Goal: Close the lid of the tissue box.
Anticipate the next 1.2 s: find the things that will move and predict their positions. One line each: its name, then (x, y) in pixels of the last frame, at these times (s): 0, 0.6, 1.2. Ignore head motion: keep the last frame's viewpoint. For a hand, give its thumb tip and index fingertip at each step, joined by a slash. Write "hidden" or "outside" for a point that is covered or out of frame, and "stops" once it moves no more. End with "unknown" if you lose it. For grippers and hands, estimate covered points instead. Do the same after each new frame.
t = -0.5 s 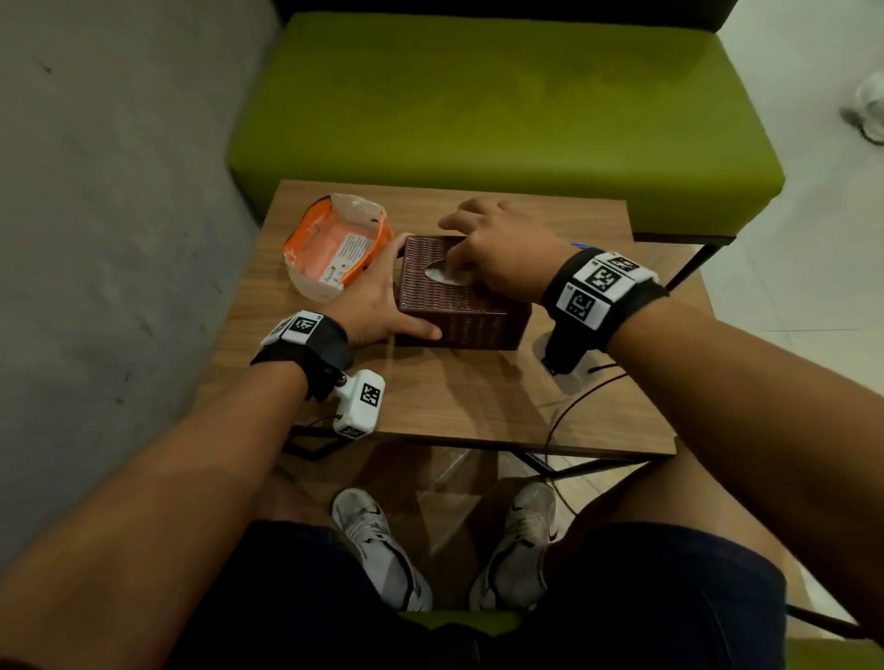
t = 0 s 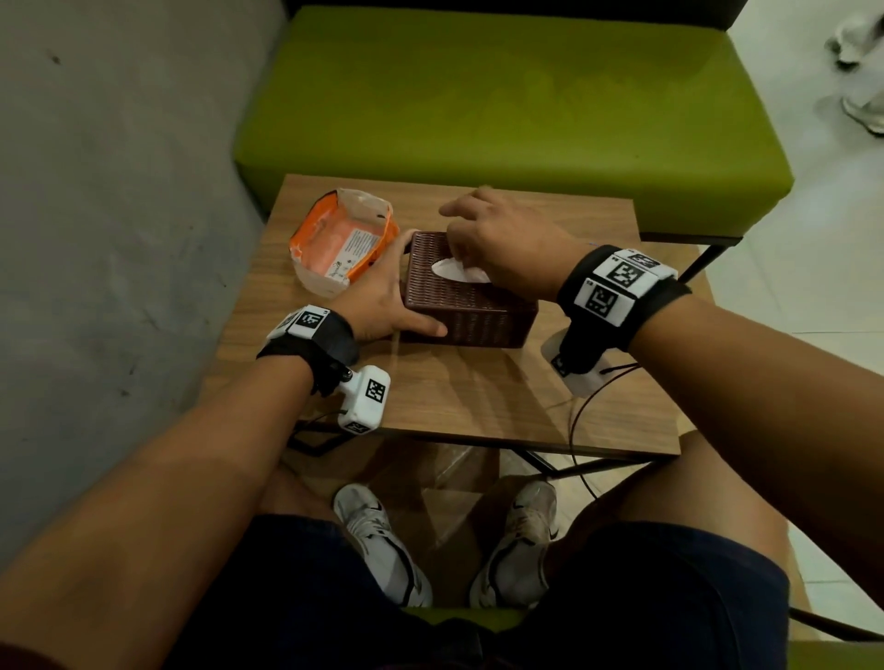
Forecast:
left hand: (443, 332)/(429, 239) (445, 335)/(433, 240) (449, 327)/(413, 227)
right hand: (466, 260)/(466, 255) (472, 241)/(471, 247) (557, 204)/(539, 209)

